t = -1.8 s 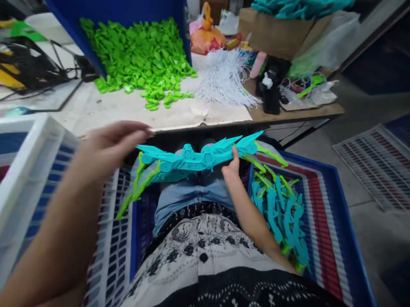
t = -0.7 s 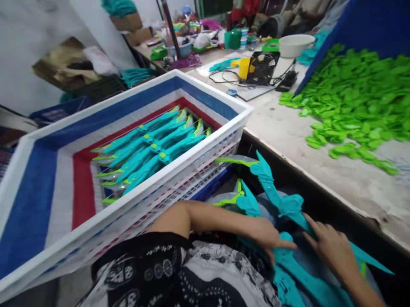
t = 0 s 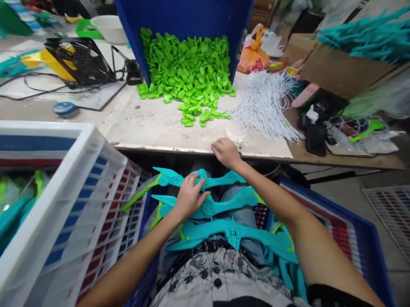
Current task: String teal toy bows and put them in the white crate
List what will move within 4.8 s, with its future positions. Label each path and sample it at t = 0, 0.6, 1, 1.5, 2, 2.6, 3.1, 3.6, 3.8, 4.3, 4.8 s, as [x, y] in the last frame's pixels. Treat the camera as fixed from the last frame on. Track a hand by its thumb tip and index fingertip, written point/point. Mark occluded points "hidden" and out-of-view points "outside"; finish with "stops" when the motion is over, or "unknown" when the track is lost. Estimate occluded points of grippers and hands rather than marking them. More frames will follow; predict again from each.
teal toy bow: [201, 179] [205, 178] [221, 176] [223, 176] [222, 177] [222, 176] [214, 175] [218, 173] [234, 174] [228, 175] [228, 175]
white string: hidden hidden hidden hidden hidden hidden hidden hidden [291, 183] [303, 181] [304, 180]
green plastic cap: hidden [228, 140] [230, 139] [224, 175] [222, 177] [222, 177] [215, 175] [220, 173] [233, 173] [223, 174] [224, 173]
left hand: [209, 193]/[207, 180] [209, 189]/[207, 168] [224, 176]/[220, 162] [226, 166]/[223, 170] [228, 173]/[225, 171] [226, 174]/[224, 171] [220, 169]/[216, 165] [227, 164]/[224, 162] [267, 182]/[265, 181] [292, 207]/[296, 204] [290, 206]/[295, 203]
right hand: [212, 148]/[211, 148] [229, 137]/[228, 142] [234, 139]/[232, 135] [226, 181]/[222, 178] [221, 182]/[223, 169] [219, 180]/[220, 166] [264, 143]/[260, 143] unknown

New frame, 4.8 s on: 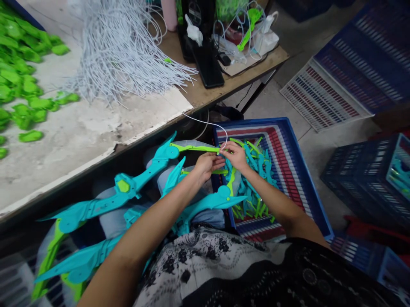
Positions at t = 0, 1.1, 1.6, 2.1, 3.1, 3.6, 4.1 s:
teal toy bow: [123, 187] [122, 188] [132, 180] [127, 183] [112, 190] [109, 191] [74, 228]
white string: [216, 126] [212, 126] [213, 155] [122, 215] [81, 221] [82, 219] [72, 233]
green plastic cap: [122, 185] [121, 186] [131, 178] hidden hidden hidden hidden
left hand: [218, 158]/[219, 154] [221, 160]/[223, 162] [185, 178]/[184, 181] outside/[12, 270] outside outside outside

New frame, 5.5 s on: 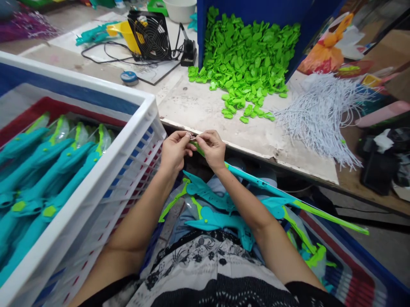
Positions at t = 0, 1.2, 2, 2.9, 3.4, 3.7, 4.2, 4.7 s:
white string: [272, 185] [283, 187] hidden hidden hidden hidden hidden hidden
green plastic cap: hidden hidden hidden [274, 143] [276, 152] [266, 187] [263, 184] [265, 188]
left hand: [192, 134]/[191, 135] [204, 136]/[202, 138] [249, 171]/[249, 161] [256, 177]/[254, 168] [262, 177]/[257, 176] [270, 179]/[263, 180] [267, 186]/[260, 178] [268, 189]/[269, 179]
right hand: [198, 137]/[196, 138] [206, 136]/[205, 137] [288, 147]/[282, 147] [273, 142]/[275, 136] [272, 157]/[269, 153] [264, 193]/[261, 186] [258, 187]/[267, 174] [260, 191]/[270, 177]

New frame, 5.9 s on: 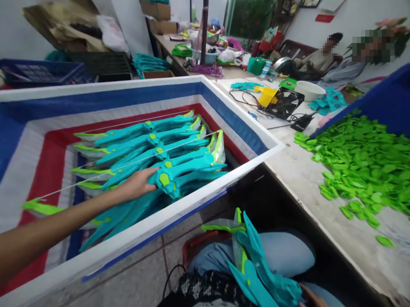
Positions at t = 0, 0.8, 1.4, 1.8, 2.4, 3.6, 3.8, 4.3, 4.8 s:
teal toy bow: [285, 288] [311, 268] [314, 268] [324, 276] [322, 271] [335, 287] [333, 284] [324, 277] [327, 281]
green plastic cap: [384, 241] [384, 241] [384, 241] [384, 241] [388, 238] [325, 284] [319, 281] [314, 275] hidden
green plastic cap: [373, 221] [373, 221] [373, 221] [373, 221] [373, 221] [373, 221] [373, 221] [373, 221] [354, 213]

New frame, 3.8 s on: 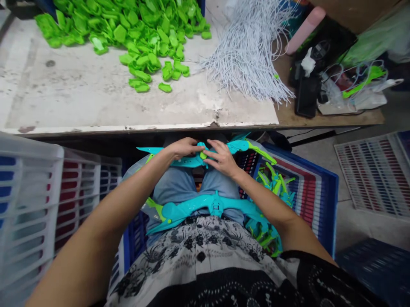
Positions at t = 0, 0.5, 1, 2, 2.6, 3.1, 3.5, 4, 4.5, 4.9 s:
teal toy bow: [201, 154] [199, 154] [199, 155] [205, 162] [207, 160] [207, 163] [202, 158] stops
teal toy bow: [216, 205] [216, 205] [216, 205] [216, 205] [216, 205] [216, 205] [215, 205] [210, 196] [206, 189] [206, 186]
green plastic cap: [165, 87] [165, 87] [164, 86] [206, 161] [206, 163] [204, 160] [202, 157] stops
green plastic cap: hidden hidden hidden hidden hidden hidden hidden [202, 98] [221, 115] [221, 134]
left hand: [209, 148]/[202, 151] [203, 149]/[200, 148] [200, 162]/[207, 151] [210, 151]/[203, 159] [209, 161]/[202, 159] [203, 167]/[210, 158] [204, 202]/[205, 189] [199, 200]/[202, 187] [196, 192]/[207, 175] [201, 194]/[205, 170]
right hand: [204, 159]/[202, 152] [201, 157]/[202, 141] [166, 87]/[165, 88] [206, 168]/[204, 161] [203, 166]/[207, 149] [211, 137]/[206, 135] [156, 65]/[161, 66] [203, 88]/[197, 89] [223, 107]/[223, 104] [217, 144]/[217, 135]

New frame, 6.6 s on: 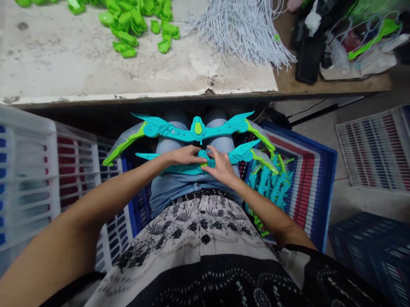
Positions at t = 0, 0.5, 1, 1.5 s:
green plastic cap: hidden hidden [166, 40] [197, 78]
left hand: [208, 162]/[201, 161] [200, 167]/[209, 159] [200, 179]/[200, 146] [205, 167]/[202, 148]
right hand: [201, 168]/[204, 149] [193, 86]/[188, 86] [170, 42]/[170, 56] [199, 79]/[191, 76]

